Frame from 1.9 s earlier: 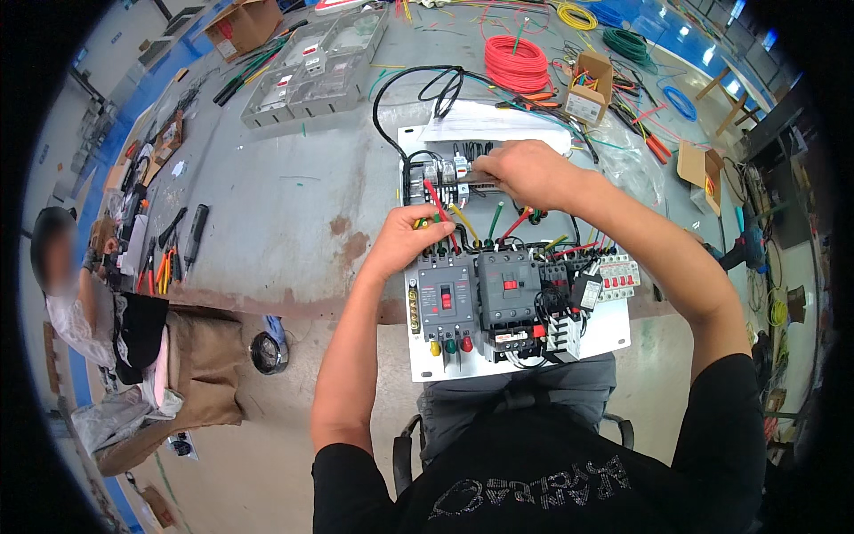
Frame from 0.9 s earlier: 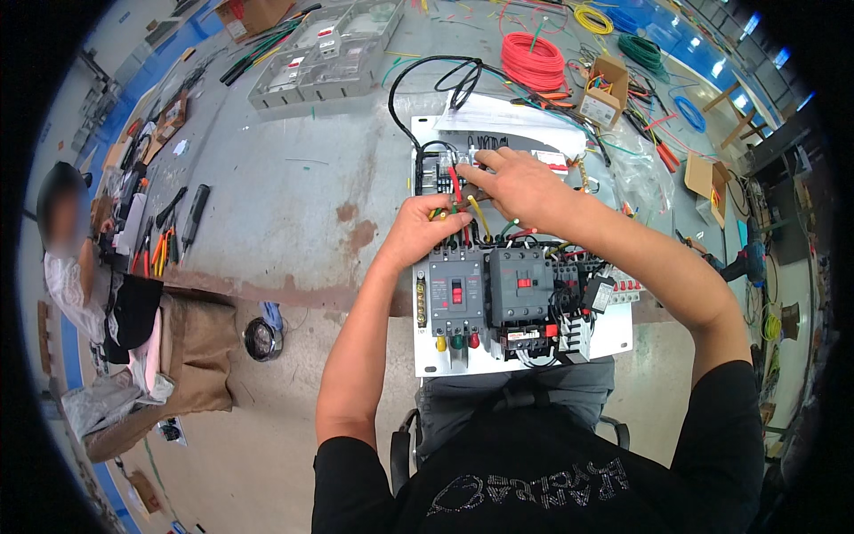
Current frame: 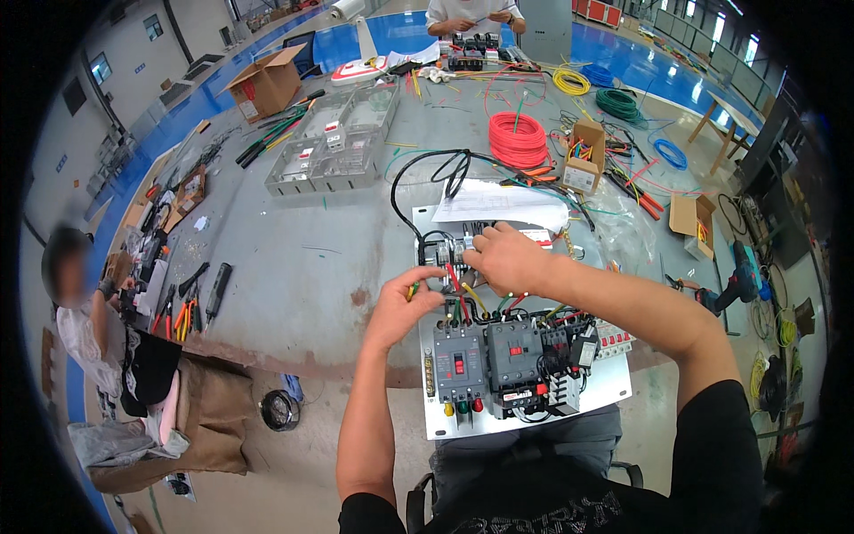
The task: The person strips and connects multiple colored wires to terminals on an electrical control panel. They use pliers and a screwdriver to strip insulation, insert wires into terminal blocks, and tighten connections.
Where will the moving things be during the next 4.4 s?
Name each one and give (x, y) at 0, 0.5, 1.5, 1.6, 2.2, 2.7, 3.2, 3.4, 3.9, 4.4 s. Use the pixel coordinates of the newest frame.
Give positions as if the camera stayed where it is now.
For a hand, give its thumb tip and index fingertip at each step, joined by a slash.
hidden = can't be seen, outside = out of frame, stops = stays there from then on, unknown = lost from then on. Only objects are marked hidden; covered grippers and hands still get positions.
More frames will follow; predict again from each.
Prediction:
dark cutting pliers: (467, 272) (466, 269) (673, 327) (674, 326) (668, 338) (655, 302) (657, 299) (659, 308) (673, 299) (528, 219)
bunch of short wire offcuts: (412, 290) (432, 259) (494, 191) (501, 191) hidden hidden hidden hidden hidden hidden
short red wire: (458, 287) (470, 303) stops
left hand: (449, 297)/(449, 281) (442, 244)/(447, 262) (512, 174)/(512, 166) (519, 173)/(519, 166) (622, 132)/(600, 119) (410, 295)/(397, 274) (421, 307)/(421, 297) (424, 286)/(429, 288) (435, 279)/(440, 278) (440, 288)/(445, 287)
right hand: (493, 279)/(480, 259) (485, 276)/(481, 263) (658, 327)/(660, 336) (659, 329)/(660, 338) (655, 336)/(653, 342) (650, 306)/(652, 307) (650, 306)/(644, 305) (649, 312)/(646, 303) (665, 295)/(658, 294) (526, 227)/(529, 217)

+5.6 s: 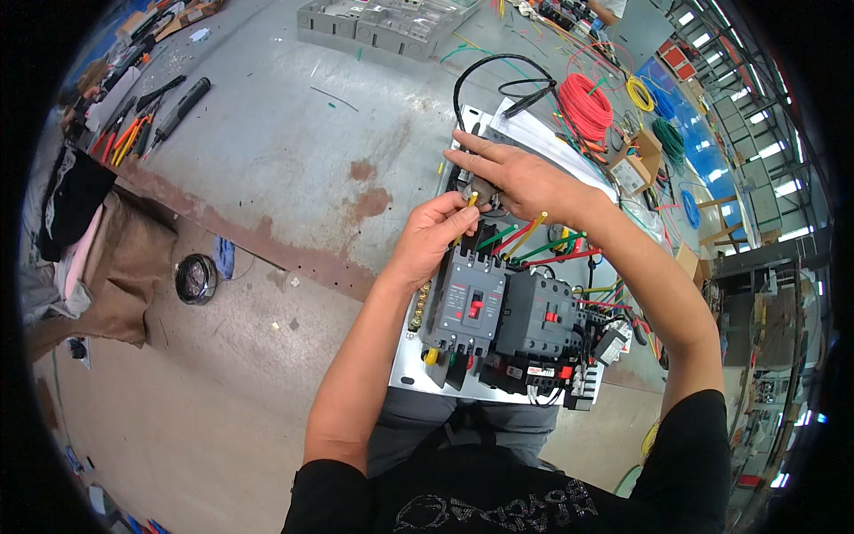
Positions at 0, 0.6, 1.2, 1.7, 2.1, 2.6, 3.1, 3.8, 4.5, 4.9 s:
right hand: (501, 190)/(451, 154) (499, 193)/(449, 164) (485, 196)/(450, 164) (481, 200)/(450, 161) (482, 200)/(452, 163) (491, 188)/(453, 158) (496, 184)/(473, 167) (513, 208)/(501, 178) (498, 252)/(524, 204) (450, 251)/(491, 234)

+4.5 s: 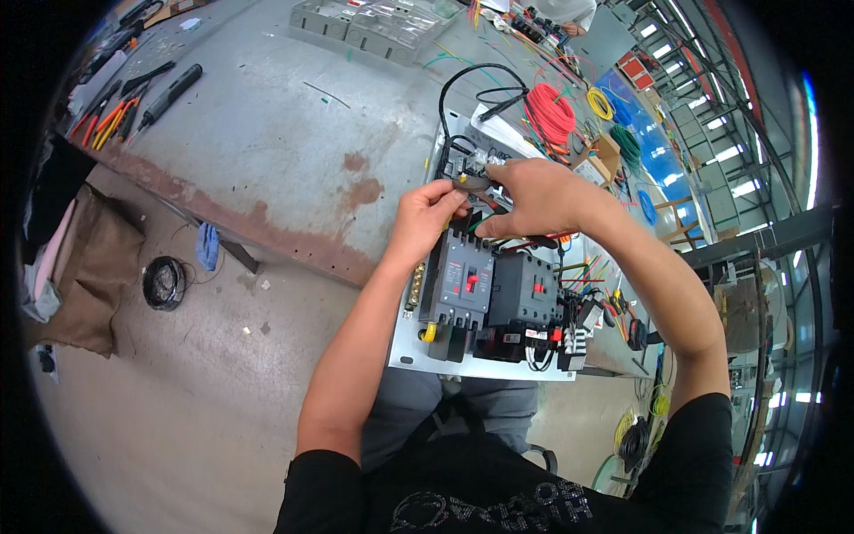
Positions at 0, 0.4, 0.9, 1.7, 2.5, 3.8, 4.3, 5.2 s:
dark cutting pliers: (484, 187) (483, 182) (481, 177) (476, 189) (479, 192) (594, 169) (509, 161) (485, 193)
short yellow wire: (462, 182) (461, 179) (460, 176) (459, 185) (465, 187) (458, 203) stops
short green wire: (484, 222) (484, 222) (484, 222) (484, 222) (484, 222) (484, 207) (469, 202) (476, 199)
left hand: (462, 192)/(469, 193) (455, 188)/(461, 195) (465, 187)/(472, 190) (458, 198)/(468, 201) (462, 201)/(471, 207) (483, 223)/(476, 216) (471, 210)/(475, 212) (475, 210)/(473, 219)
right hand: (488, 233)/(507, 193) (448, 231)/(481, 217) (504, 191)/(493, 172) (511, 193)/(501, 178) (477, 198)/(472, 186) (578, 172)/(567, 172) (519, 164)/(507, 144) (484, 193)/(471, 166)

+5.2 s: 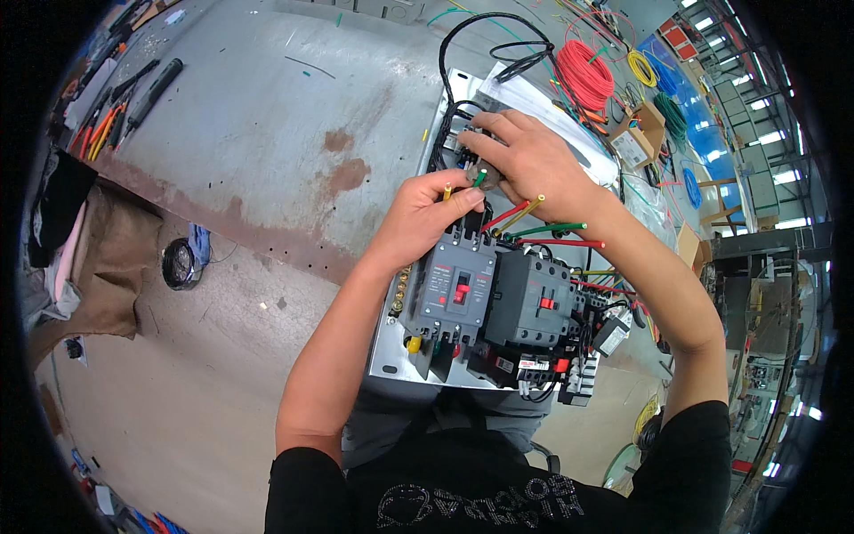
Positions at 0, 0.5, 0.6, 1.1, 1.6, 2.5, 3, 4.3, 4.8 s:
dark cutting pliers: (491, 174) (496, 173) (498, 172) (501, 178) (509, 174) (438, 193) (503, 155) (610, 141) (584, 173)
short green wire: (479, 182) (478, 179) (481, 178) (479, 179) (484, 161) (478, 161) (474, 162) hidden (485, 211)
left hand: (478, 195)/(477, 205) (478, 199)/(486, 191) (479, 200)/(488, 192) (478, 194)/(483, 199) (482, 178)/(483, 184) (469, 167)/(472, 168) (481, 173)/(488, 183) (487, 207)/(496, 195) (497, 211)/(510, 209)
right hand: (491, 173)/(472, 140) (508, 177)/(500, 149) (508, 173)/(500, 149) (512, 187)/(512, 168) (537, 225)/(534, 171) (432, 207)/(477, 186) (541, 161)/(505, 150) (589, 133)/(569, 133) (565, 173)/(554, 179)

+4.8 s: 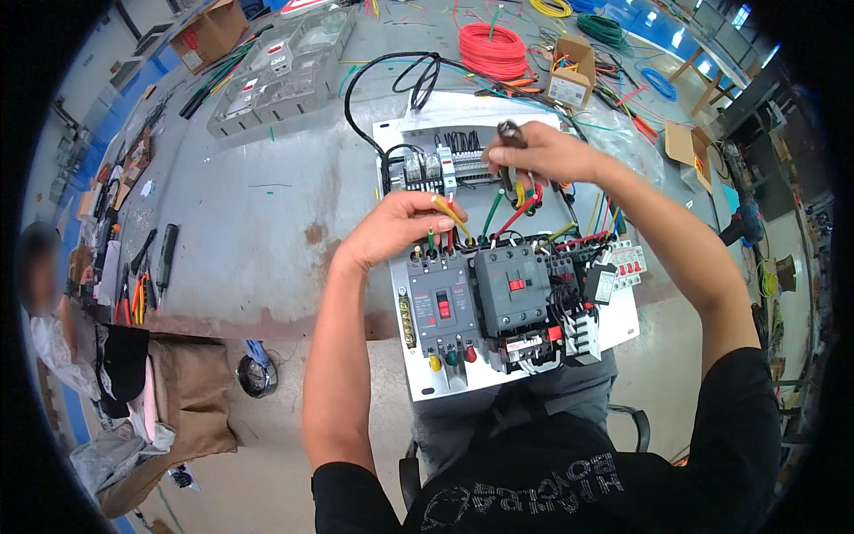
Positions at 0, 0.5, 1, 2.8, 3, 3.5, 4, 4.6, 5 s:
dark cutting pliers: (514, 147) (451, 170) (452, 193) (456, 184) (466, 184) (465, 185) (462, 211) (471, 178) (477, 168)
short red wire: (450, 227) (443, 214) (440, 205) (449, 195) (448, 196) (445, 186) (449, 187) (452, 187) (452, 180)
left hand: (451, 226)/(464, 218) (437, 212)/(445, 206) (441, 206)/(451, 213) (448, 210)/(459, 209) (448, 209)/(458, 209) (451, 196)/(458, 203) (452, 193)/(459, 198) (457, 193)/(463, 197) (455, 191)/(463, 191)
right hand: (493, 159)/(494, 167) (462, 165)/(428, 139) (452, 193)/(418, 168) (468, 183)/(443, 171) (478, 184)/(462, 174) (483, 228)/(487, 180) (429, 228)/(489, 197) (493, 198)/(503, 192) (500, 172)/(484, 162)

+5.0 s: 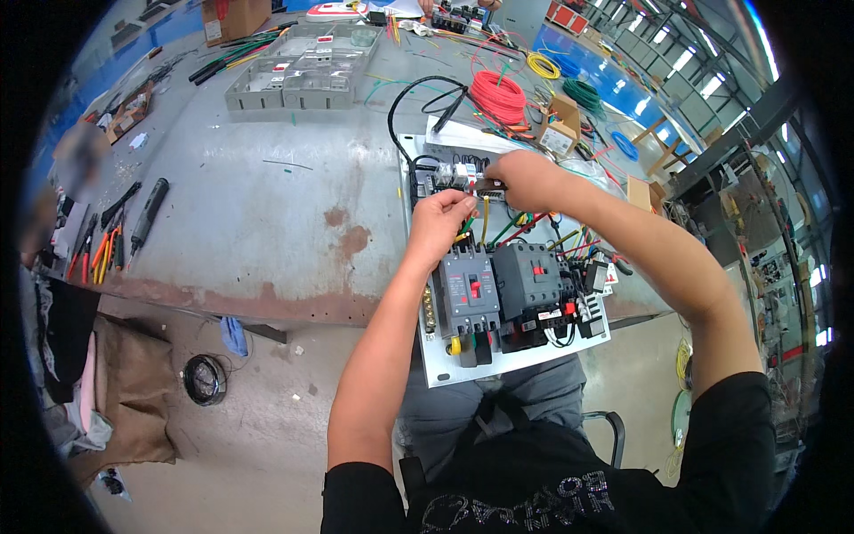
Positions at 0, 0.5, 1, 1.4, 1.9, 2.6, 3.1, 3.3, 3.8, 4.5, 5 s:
dark cutting pliers: (492, 186) (648, 129) (656, 250) (631, 260) (618, 265) (621, 256) (635, 249) (655, 214) (511, 180) stops
short yellow wire: (486, 220) (486, 220) (467, 217) (439, 224) (446, 220) (454, 216) (478, 210) (481, 207) (492, 198) (504, 194) (506, 193)
left hand: (473, 200)/(477, 203) (479, 210)/(485, 208) (454, 200)/(453, 200) (426, 200)/(421, 207) (416, 213)/(407, 211) (470, 232)/(457, 220) (489, 205)/(492, 204) (489, 198)/(492, 198) (503, 196)/(508, 195) (509, 199)/(516, 196) (512, 200)/(518, 197)
right hand: (512, 191)/(498, 181) (636, 133)/(623, 105) (650, 248)/(639, 237) (627, 258)/(617, 255) (613, 265)/(606, 261) (610, 257)/(600, 252) (630, 254)/(621, 240) (643, 222)/(635, 194) (534, 187)/(499, 154) (532, 180)/(493, 158) (526, 179)/(492, 160)

